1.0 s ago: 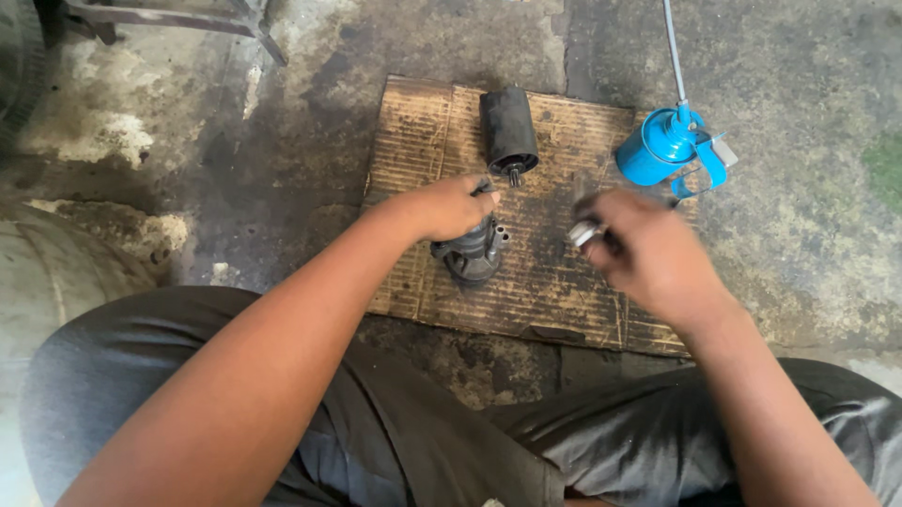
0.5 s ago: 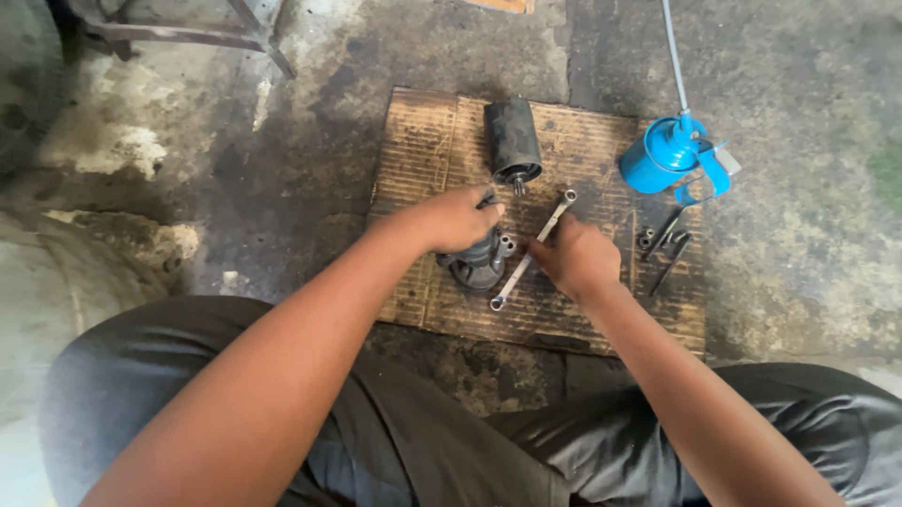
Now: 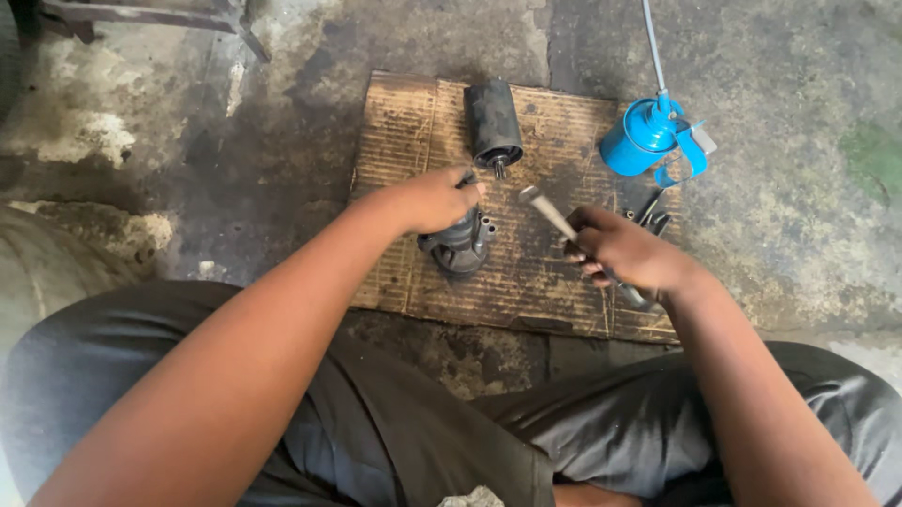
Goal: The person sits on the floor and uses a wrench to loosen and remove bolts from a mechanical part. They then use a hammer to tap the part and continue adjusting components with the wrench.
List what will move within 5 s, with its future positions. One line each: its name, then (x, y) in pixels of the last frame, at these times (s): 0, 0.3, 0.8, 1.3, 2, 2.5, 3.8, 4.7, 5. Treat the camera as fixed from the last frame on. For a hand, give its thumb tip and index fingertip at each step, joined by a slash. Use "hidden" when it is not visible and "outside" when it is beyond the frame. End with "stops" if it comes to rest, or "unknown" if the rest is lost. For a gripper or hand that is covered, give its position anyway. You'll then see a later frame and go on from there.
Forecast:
silver ring wrench: (585, 246) (567, 259) (559, 260) (560, 257) (555, 252) (540, 241) (537, 262) (567, 261) (575, 254)
dark metal starter motor housing: (458, 234) (467, 238) (464, 239) (463, 236) (466, 236) (464, 234) (442, 213) (449, 222) (451, 222)
left hand: (482, 188)/(461, 166) (489, 195)/(470, 177) (489, 193)/(473, 178) (495, 232)/(474, 177) (495, 227)/(486, 190) (485, 231)/(489, 191) (483, 238)/(466, 225) (483, 251)/(468, 237) (489, 248)/(474, 235)
right hand: (577, 235)/(567, 244) (543, 241)/(547, 253) (531, 246)/(544, 254) (531, 249)/(538, 250) (508, 217)/(519, 247) (496, 216)/(504, 206) (486, 226)/(488, 237) (493, 228)/(509, 250) (491, 230)/(511, 246)

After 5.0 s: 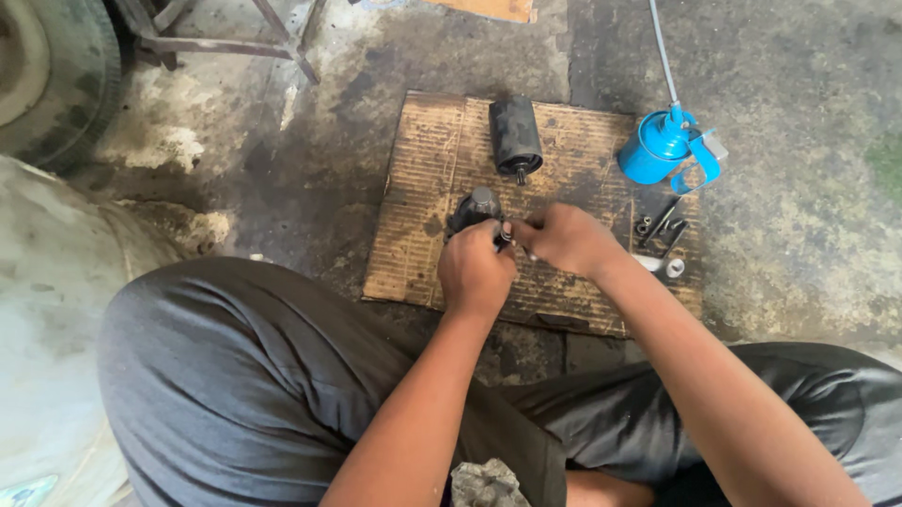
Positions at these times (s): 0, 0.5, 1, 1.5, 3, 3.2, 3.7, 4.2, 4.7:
silver ring wrench: (592, 249) (587, 247) (593, 236) (585, 230) (623, 264) (656, 242) (665, 254) (644, 217) (674, 248)
dark metal starter motor housing: (478, 218) (480, 217) (484, 226) (477, 221) (502, 292) (512, 257) (534, 225) (537, 257) (535, 234)
left hand: (511, 242)/(498, 231) (514, 240)/(503, 234) (492, 267)/(456, 199) (492, 249)/(457, 191) (520, 299)/(521, 260) (536, 267)/(525, 203) (559, 217)/(534, 175) (564, 279)/(557, 229) (555, 246)/(541, 202)
right hand: (513, 226)/(532, 243) (506, 226)/(526, 240) (497, 233)/(523, 245) (493, 228)/(520, 240) (536, 267)/(558, 280) (563, 225)/(582, 249) (569, 201)/(585, 232) (574, 249)/(581, 248) (581, 204)/(603, 235)

